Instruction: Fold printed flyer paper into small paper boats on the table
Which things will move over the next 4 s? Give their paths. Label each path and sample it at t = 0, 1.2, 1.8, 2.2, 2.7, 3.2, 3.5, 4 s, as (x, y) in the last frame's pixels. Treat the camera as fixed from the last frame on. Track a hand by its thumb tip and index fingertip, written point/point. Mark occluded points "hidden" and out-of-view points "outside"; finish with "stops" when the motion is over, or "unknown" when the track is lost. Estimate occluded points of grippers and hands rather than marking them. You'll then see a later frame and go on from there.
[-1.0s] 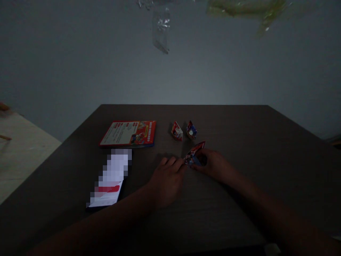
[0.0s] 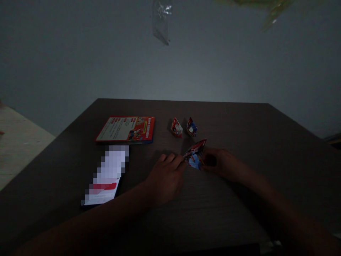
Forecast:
folded printed flyer: (194, 154) (198, 169) (193, 170) (191, 168) (190, 167) stops
left hand: (183, 178)/(188, 166) (186, 176)/(190, 168) (189, 179)/(193, 163) (185, 180)/(191, 163) (184, 176)/(192, 168) (190, 179)/(194, 169) stops
right hand: (203, 167)/(205, 164) (199, 159)/(197, 156) (200, 160)/(194, 156) (200, 163)/(195, 161) (198, 176)/(190, 166) (200, 180)/(191, 170) (199, 179)/(192, 173) (199, 179)/(192, 173)

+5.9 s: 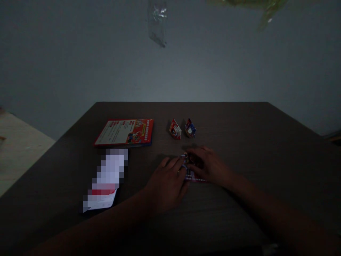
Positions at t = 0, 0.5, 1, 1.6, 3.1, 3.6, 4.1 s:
left hand: (190, 183)/(189, 170) (190, 183)/(188, 171) (193, 187)/(191, 171) (191, 192)/(189, 173) (195, 191)/(187, 162) (200, 188)/(189, 159) (202, 187)/(189, 157)

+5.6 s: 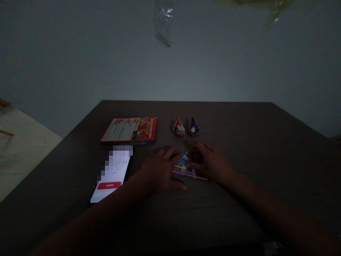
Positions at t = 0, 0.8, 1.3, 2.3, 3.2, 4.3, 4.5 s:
left hand: (187, 190)/(184, 154) (176, 189)/(179, 158) (173, 187)/(175, 165) (183, 174)/(190, 161) (186, 175)/(190, 166) stops
right hand: (189, 164)/(192, 151) (189, 165)/(192, 151) (189, 165)/(192, 151) (194, 170)/(185, 163) (190, 166)/(184, 152) (198, 169)/(192, 155) (201, 171)/(194, 156)

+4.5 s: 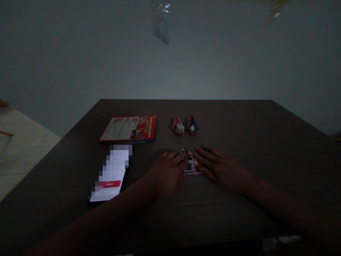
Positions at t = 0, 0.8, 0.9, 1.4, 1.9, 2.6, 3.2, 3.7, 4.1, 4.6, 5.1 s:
left hand: (186, 173)/(190, 163) (191, 177)/(191, 163) (191, 176)/(191, 163) (189, 173)/(190, 161) (188, 172)/(191, 162) (185, 172)/(189, 162) (187, 167)/(186, 164) (189, 165)/(189, 161) (187, 165)/(185, 161) (182, 164)/(175, 163) (177, 163)/(169, 163)
right hand: (200, 169)/(193, 155) (199, 177)/(189, 163) (198, 177)/(189, 166) (202, 172)/(192, 167) (201, 170)/(193, 168) (200, 170)/(195, 170) (194, 168)/(193, 168) (192, 166)/(190, 165) (191, 165)/(191, 164) (191, 163)/(198, 165) (193, 162)/(203, 165)

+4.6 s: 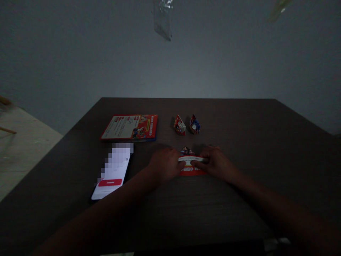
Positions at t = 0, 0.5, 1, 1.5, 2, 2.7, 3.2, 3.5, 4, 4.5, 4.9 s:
folded printed flyer: (189, 163) (189, 163) (189, 163) (188, 163) (192, 162) (191, 161) (192, 160) (192, 158) (192, 152) (189, 151) (195, 151)
left hand: (184, 162)/(177, 162) (179, 162)/(171, 162) (173, 164)/(165, 166) (170, 164)/(164, 167) (165, 164)/(163, 165) (187, 169)/(189, 165) (192, 174)/(191, 165) (195, 176)/(190, 160) (184, 158)/(187, 154) (187, 156)/(184, 156) (179, 157)/(178, 137)
right hand: (193, 162)/(200, 164) (195, 161)/(204, 164) (197, 161)/(207, 165) (201, 162)/(207, 163) (208, 161)/(209, 161) (206, 160)/(207, 159) (205, 158)/(205, 157) (198, 154)/(201, 151) (205, 143)/(202, 142) (200, 153)/(200, 151) (207, 145)/(208, 144)

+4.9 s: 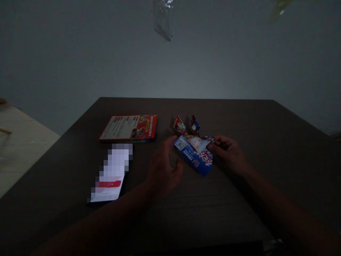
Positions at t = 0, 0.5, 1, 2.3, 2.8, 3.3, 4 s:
folded printed flyer: (195, 152) (196, 162) (197, 165) (183, 154) stops
left hand: (179, 159)/(177, 138) (183, 175)/(195, 156) (186, 179)/(195, 165) (184, 165)/(183, 161) (185, 165)/(183, 161) (185, 164)/(183, 161) (184, 167)/(185, 160)
right hand: (207, 147)/(208, 146) (199, 153)/(196, 144) (198, 155)/(193, 148) (189, 171)/(188, 158) (189, 161)/(190, 150) (190, 152)/(191, 144) (195, 144)/(197, 146)

